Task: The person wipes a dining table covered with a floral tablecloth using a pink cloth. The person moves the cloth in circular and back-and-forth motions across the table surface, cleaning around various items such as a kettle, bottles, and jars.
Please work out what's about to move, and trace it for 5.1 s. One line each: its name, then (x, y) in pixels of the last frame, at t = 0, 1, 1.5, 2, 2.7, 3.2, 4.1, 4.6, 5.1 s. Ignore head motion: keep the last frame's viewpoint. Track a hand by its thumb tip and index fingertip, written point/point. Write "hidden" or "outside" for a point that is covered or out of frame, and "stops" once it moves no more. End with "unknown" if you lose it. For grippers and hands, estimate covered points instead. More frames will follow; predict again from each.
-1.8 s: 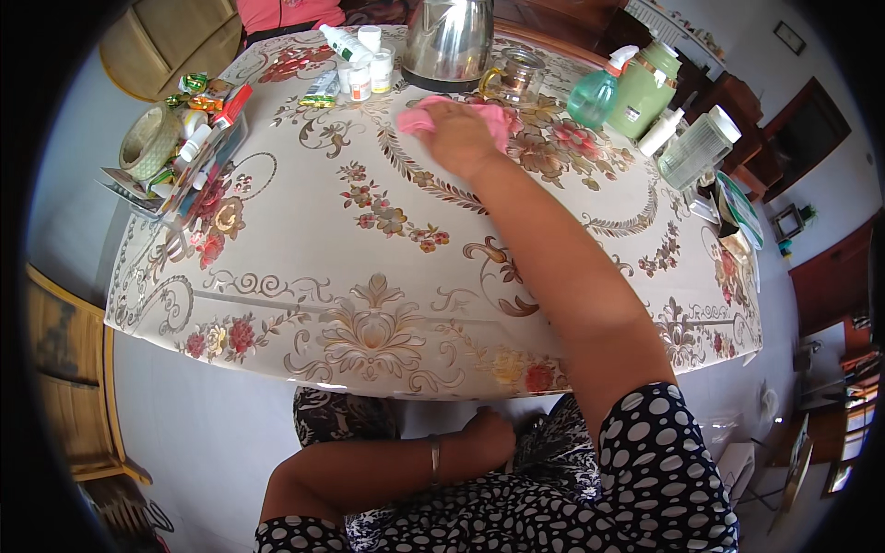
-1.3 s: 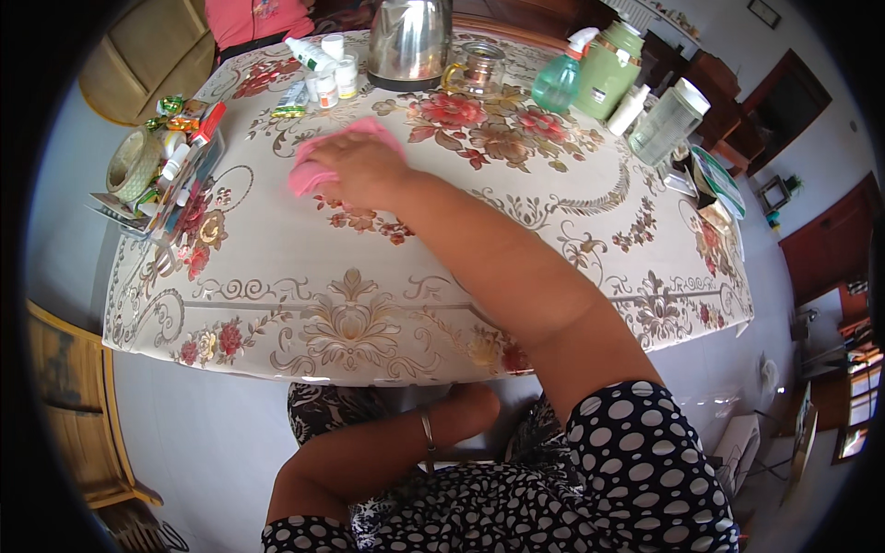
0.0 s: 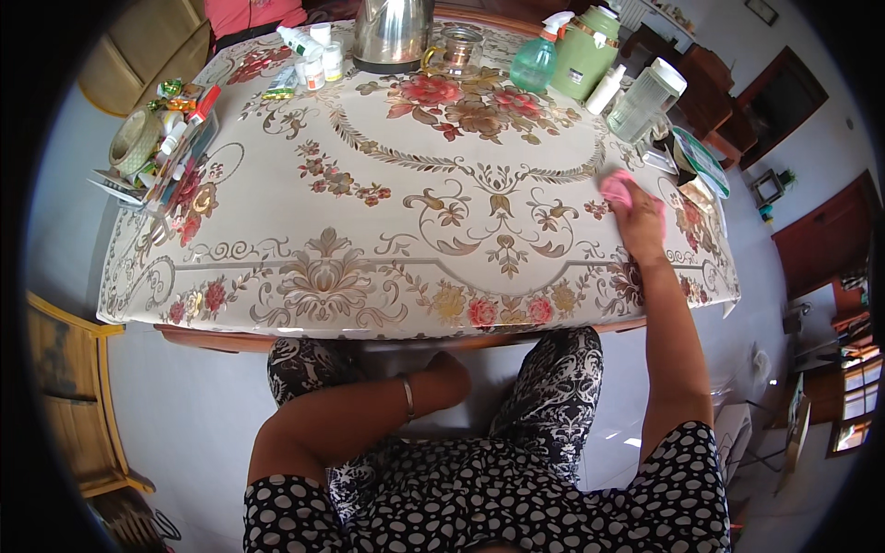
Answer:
pink cloth: (629, 198) (330, 175) (673, 225) (680, 249) (336, 198) (287, 222) (699, 260) (584, 287) (337, 288)
left hand: (448, 384)/(448, 384) (484, 366)/(485, 366) (446, 379)/(445, 377) (444, 385)/(446, 383) (475, 370)/(481, 366) (466, 362)/(472, 356) (452, 372)/(450, 370) (468, 381)/(468, 379) (486, 371)/(488, 368)
right hand: (614, 202)/(623, 181) (318, 215)/(302, 185) (663, 231)/(674, 215) (669, 258)/(683, 239) (323, 240)/(308, 197) (291, 269)/(262, 233) (693, 265)/(706, 258) (572, 313)/(580, 271) (367, 327)/(309, 296)

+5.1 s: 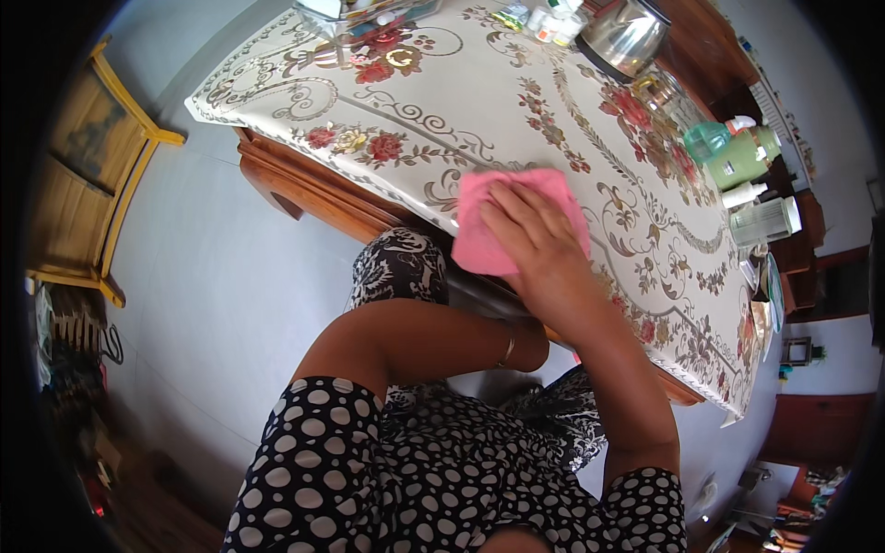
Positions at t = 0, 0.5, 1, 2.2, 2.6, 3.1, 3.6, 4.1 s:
pink cloth: (514, 217) (340, 107) (498, 182) (660, 220) (468, 111) (573, 124) (726, 303) (734, 335)
left hand: (536, 359)/(537, 358) (529, 350)/(532, 348) (515, 344)/(519, 342) (501, 347)/(503, 346) (523, 345)/(526, 344) (506, 338)/(507, 338) (502, 339)/(500, 336) (489, 350)/(487, 347)
right hand: (513, 266)/(489, 208) (312, 147)/(307, 103) (474, 227)/(474, 166) (640, 223)/(658, 201) (427, 135)/(436, 97) (543, 138)/(556, 106) (717, 306)/(731, 297) (726, 332)/(739, 330)

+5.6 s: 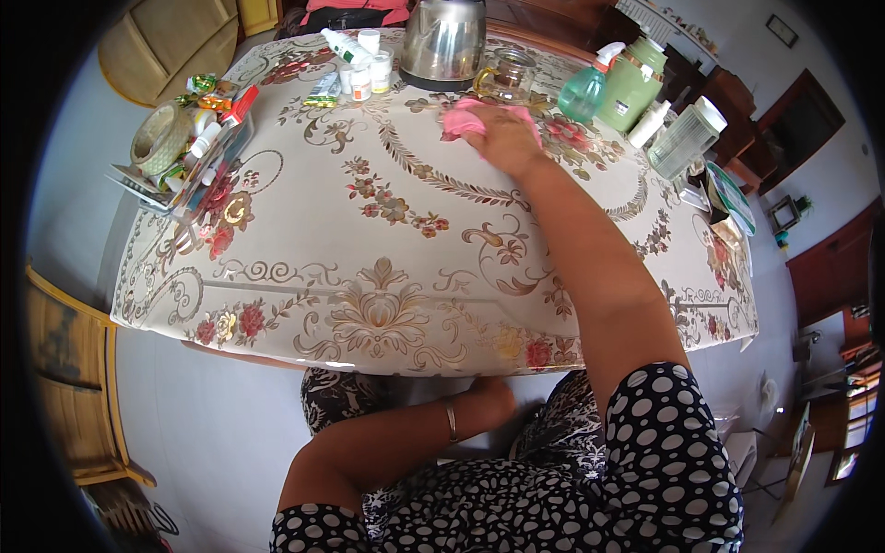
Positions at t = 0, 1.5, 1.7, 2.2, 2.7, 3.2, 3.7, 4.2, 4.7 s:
pink cloth: (484, 120) (720, 265) (734, 293) (696, 308) (530, 309) (432, 260) (683, 248) (743, 305) (746, 301)
left hand: (497, 408)/(492, 406) (469, 405)/(466, 404) (469, 407)/(466, 406) (473, 411)/(467, 409) (471, 404)/(465, 401) (469, 397)/(463, 392) (462, 386)/(457, 379) (446, 393)/(445, 383) (448, 399)/(448, 391)
right hand: (463, 134)/(467, 111) (712, 272)/(724, 265) (725, 289)/(737, 288) (681, 313)/(698, 294) (504, 348)/(507, 299) (410, 302)/(398, 255) (671, 251)/(682, 236) (736, 303)/(746, 301) (739, 297)/(751, 300)

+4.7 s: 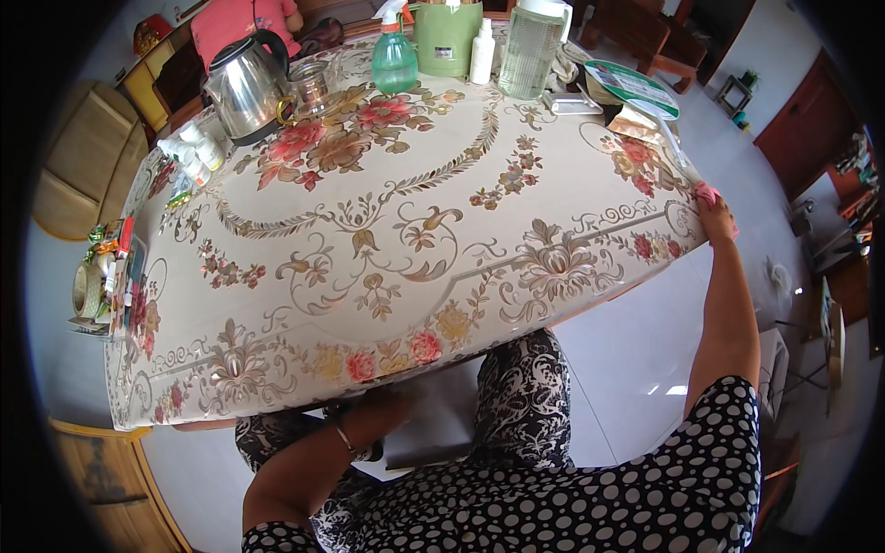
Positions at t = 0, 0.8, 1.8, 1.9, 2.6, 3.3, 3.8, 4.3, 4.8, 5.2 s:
pink cloth: (708, 198) (691, 204) (353, 253) (371, 232) (651, 171) (581, 144) (485, 100) (448, 95) (338, 123) (271, 150)
left hand: (398, 409)/(397, 401) (402, 410)/(405, 403) (412, 404)/(418, 395) (414, 403)/(419, 395) (414, 411)/(421, 400) (426, 419)/(435, 403) (450, 418)/(461, 396) (450, 428)/(461, 403) (452, 429)/(461, 401) (428, 439)/(426, 436)
right hand: (697, 197)/(715, 195) (680, 211)/(692, 200) (343, 311)/(315, 278) (360, 279)/(336, 245) (643, 180)/(656, 165) (562, 148)/(574, 130) (462, 103)/(478, 88) (429, 104)/(446, 88) (321, 144)/(331, 121) (251, 169)/(260, 144)

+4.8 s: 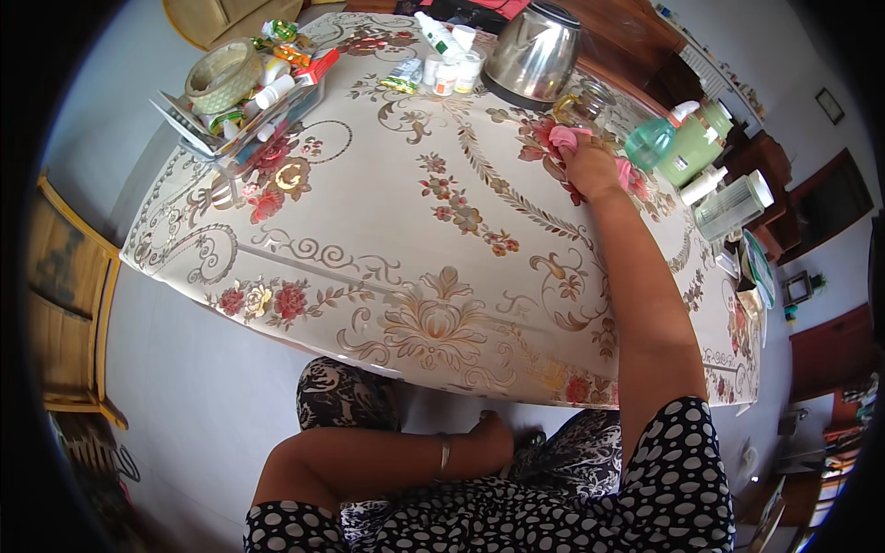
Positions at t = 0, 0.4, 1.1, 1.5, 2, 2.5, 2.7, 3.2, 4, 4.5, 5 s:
pink cloth: (581, 149) (518, 122) (379, 153) (593, 184) (736, 330) (723, 335) (695, 297) (524, 188) (518, 171) (722, 316) (739, 365)
left hand: (513, 454)/(528, 433) (493, 455)/(488, 451) (494, 435)/(501, 428) (493, 427)/(491, 423) (481, 427)/(481, 423) (474, 434)/(474, 430) (477, 431)/(477, 428) (487, 433)/(484, 432) (484, 425)/(484, 424) (464, 423)/(466, 420) (466, 426)/(470, 423)
right hand: (558, 154)/(572, 140) (489, 121)/(505, 106) (359, 191)/(353, 150) (569, 196)/(579, 169) (727, 335)/(738, 331) (713, 331)/(726, 321) (681, 299)/(694, 281) (491, 209)/(504, 172) (489, 189)/(501, 156) (709, 315)/(721, 305) (731, 366)/(742, 362)

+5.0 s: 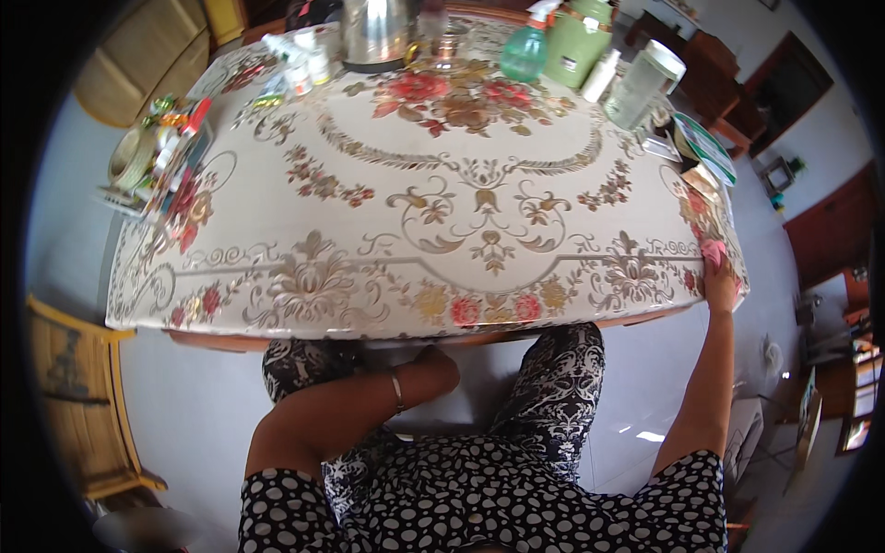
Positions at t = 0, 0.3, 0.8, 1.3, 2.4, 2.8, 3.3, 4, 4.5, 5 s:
pink cloth: (716, 256) (660, 241) (421, 190) (228, 214) (686, 236) (677, 221) (487, 156) (244, 210) (504, 135) (715, 250)
left hand: (434, 384)/(439, 381) (442, 385)/(443, 383) (458, 379)/(460, 378) (470, 371)/(471, 369) (439, 374)/(435, 373) (436, 381)/(440, 377) (448, 380)/(450, 379) (456, 373)/(458, 371) (448, 367)/(448, 364) (437, 373)/(436, 370)
right hand: (707, 259)/(720, 252) (652, 252)/(663, 225) (419, 228)/(402, 183) (219, 255)/(209, 223) (679, 244)/(691, 227) (663, 222)/(675, 208) (470, 177)/(473, 144) (236, 250)/(221, 221) (489, 155)/(490, 121) (704, 251)/(717, 241)

